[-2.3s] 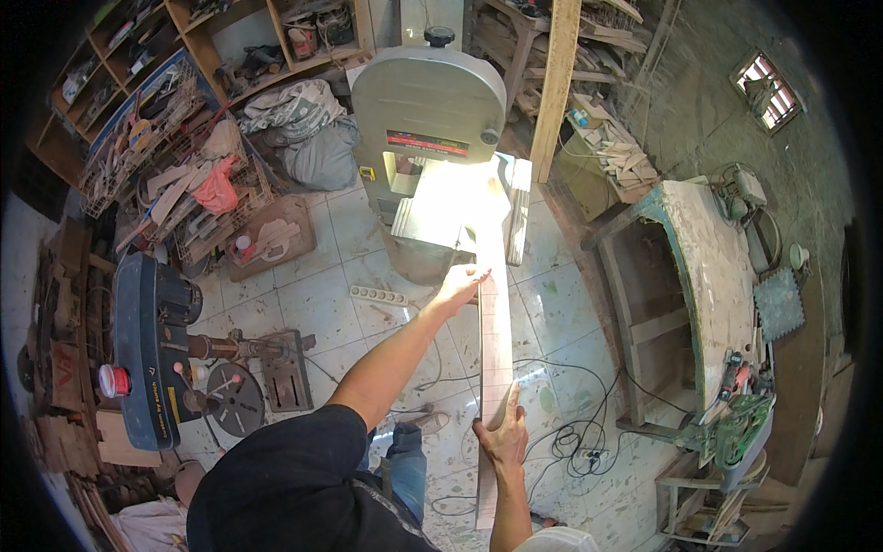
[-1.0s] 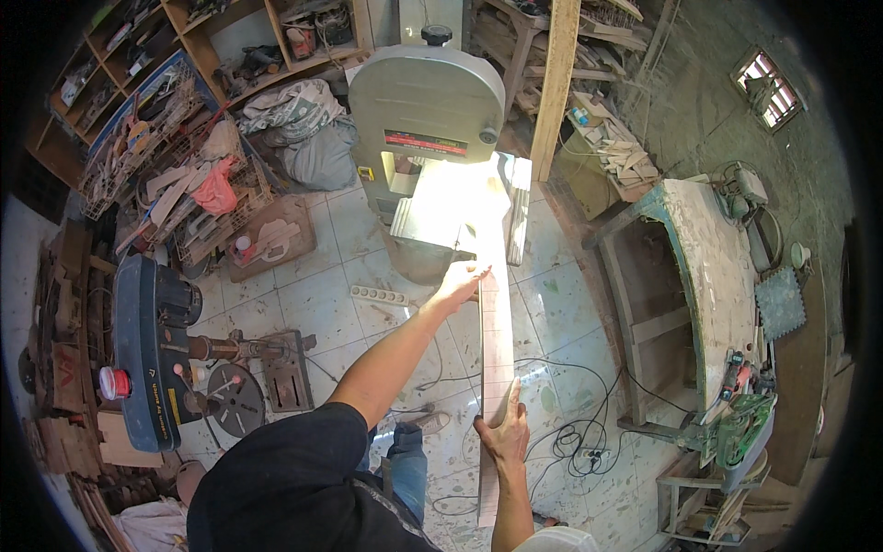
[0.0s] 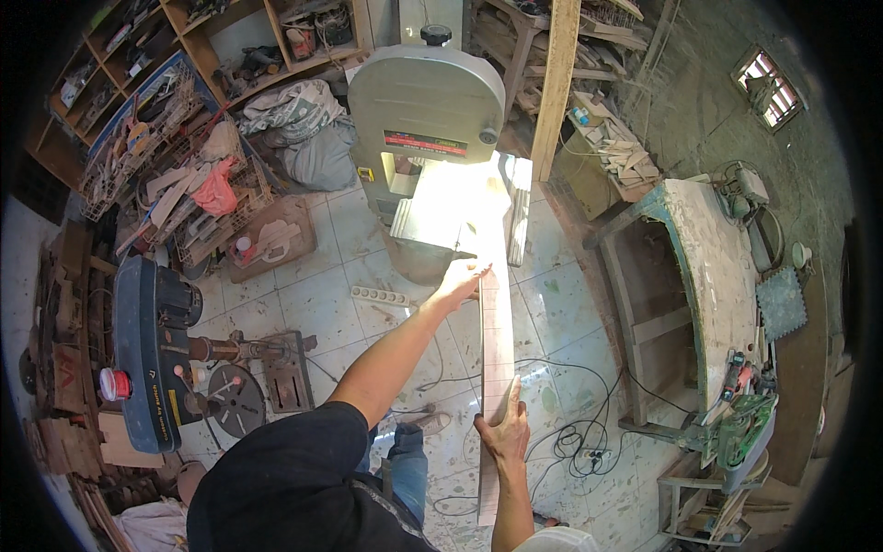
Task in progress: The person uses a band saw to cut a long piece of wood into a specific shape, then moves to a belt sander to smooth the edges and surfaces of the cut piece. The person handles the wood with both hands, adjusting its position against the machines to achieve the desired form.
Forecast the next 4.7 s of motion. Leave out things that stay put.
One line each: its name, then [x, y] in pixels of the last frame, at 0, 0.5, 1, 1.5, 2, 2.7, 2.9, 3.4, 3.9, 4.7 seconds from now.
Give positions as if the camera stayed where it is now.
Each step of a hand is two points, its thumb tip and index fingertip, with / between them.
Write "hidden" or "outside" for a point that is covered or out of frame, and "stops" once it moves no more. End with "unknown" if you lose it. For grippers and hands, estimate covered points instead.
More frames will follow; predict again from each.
left hand: [491, 261]/[484, 277] [489, 261]/[486, 275] [490, 260]/[485, 274] [491, 259]/[483, 272] [490, 259]/[482, 269] [489, 256]/[482, 268] [489, 256]/[482, 268] [488, 254]/[481, 267] [489, 253]/[482, 267] [497, 285]/[493, 295]

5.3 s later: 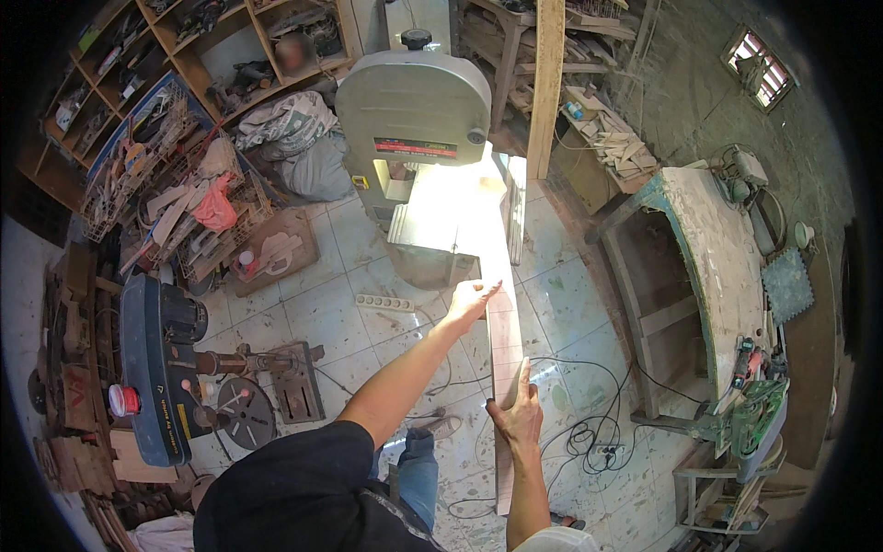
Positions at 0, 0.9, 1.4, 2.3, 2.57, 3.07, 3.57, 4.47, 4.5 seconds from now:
left hand: [499, 282]/[494, 296] [498, 279]/[495, 290] [498, 280]/[494, 292] [499, 276]/[494, 287] [499, 276]/[495, 286] [499, 274]/[494, 287] [499, 272]/[493, 286] [500, 268]/[495, 279] [501, 267]/[496, 278]

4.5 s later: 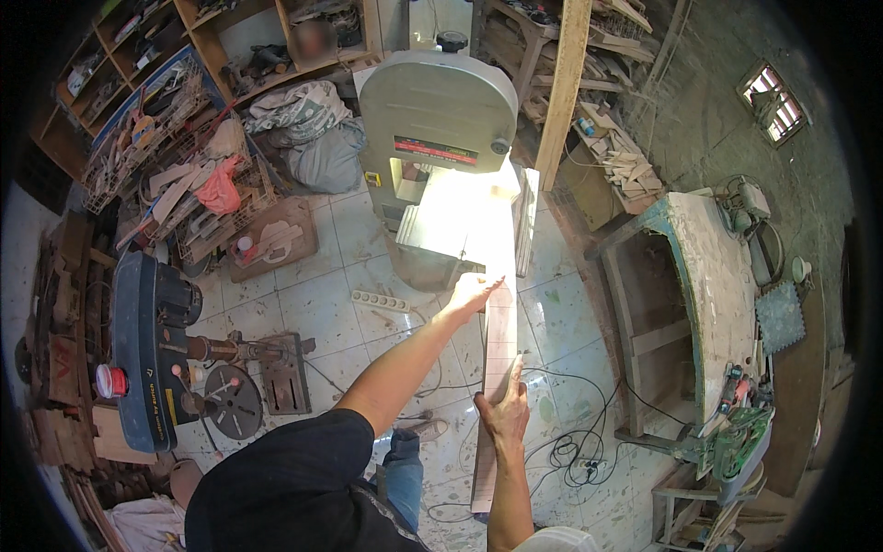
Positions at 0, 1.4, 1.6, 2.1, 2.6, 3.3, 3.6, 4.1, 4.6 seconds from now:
wooden guitar neck blank: [502, 312] [502, 309] [501, 309] [504, 308] [505, 307] [508, 314] [511, 351] [497, 392] [493, 406]
left hand: [504, 277]/[497, 288] [505, 273]/[497, 287] [503, 272]/[496, 284] [504, 272]/[498, 284] [504, 271]/[495, 286] [501, 281]/[497, 293] [466, 307]/[468, 323] [464, 285]/[470, 299] [472, 318]/[475, 314]

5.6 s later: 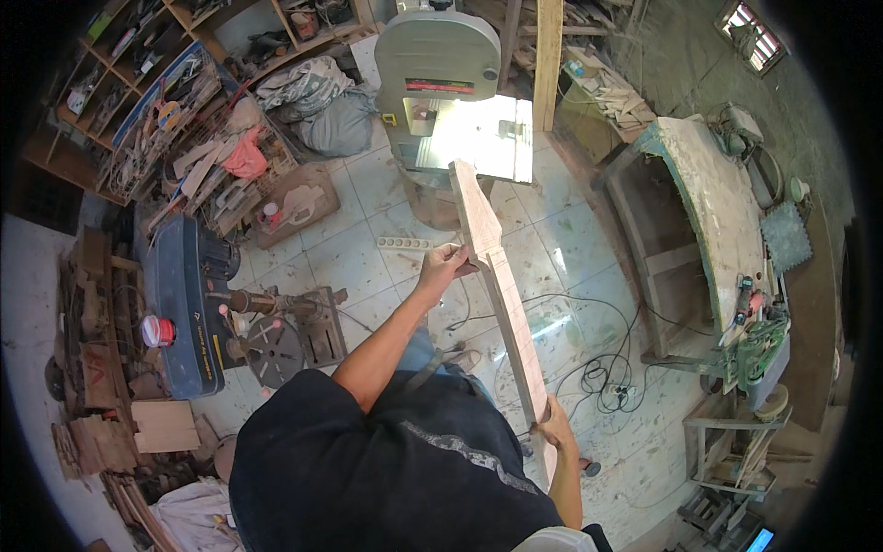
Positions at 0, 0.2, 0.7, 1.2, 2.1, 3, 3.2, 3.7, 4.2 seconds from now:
wooden guitar neck blank: [513, 324] [514, 325] [520, 325] [521, 330] [508, 349] [530, 322] [555, 287] [559, 260] [567, 233]
left hand: [466, 246]/[472, 256] [465, 245]/[470, 254] [464, 234]/[479, 245] [475, 231]/[483, 245] [447, 199]/[490, 205] [507, 274]/[535, 301] [567, 304]/[563, 289] [581, 279]/[563, 255] [590, 255]/[568, 224]
right hand: [530, 430]/[540, 399] [530, 432]/[544, 403] [528, 432]/[547, 408] [526, 439]/[541, 414] [527, 436]/[529, 432] [531, 398]/[531, 409] [541, 362]/[538, 376] [543, 334]/[539, 351] [533, 304]/[529, 313]

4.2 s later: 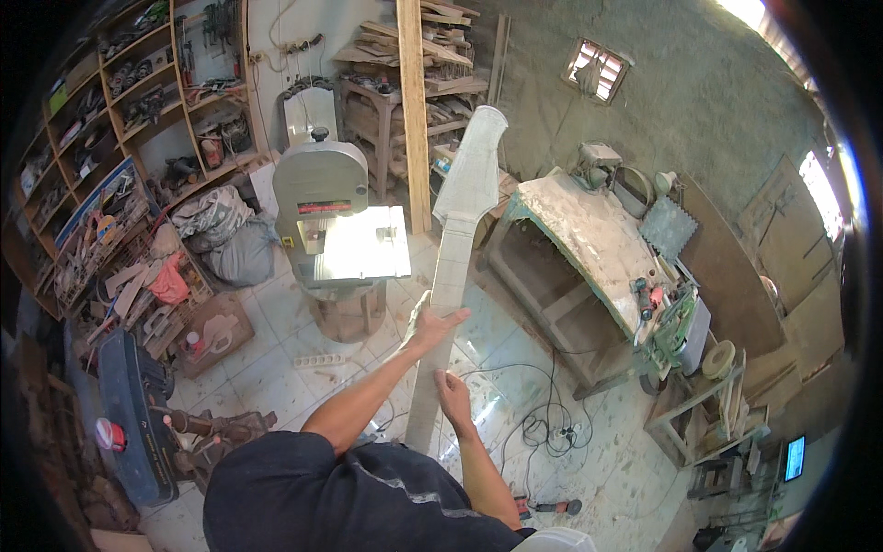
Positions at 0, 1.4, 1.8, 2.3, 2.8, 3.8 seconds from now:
wooden guitar neck blank: [446, 304] [446, 324] [446, 363] [448, 315] [453, 277] [451, 258]
left hand: [467, 312]/[445, 296] [459, 332]/[448, 325] [410, 342]/[399, 347] [423, 287]/[420, 280] [420, 262]/[411, 252] [417, 246]/[408, 239]
right hand: [436, 371]/[437, 382] [446, 394]/[466, 367] [478, 415]/[491, 396] [514, 368]/[516, 345] [520, 294]/[514, 277] [516, 271]/[509, 255]

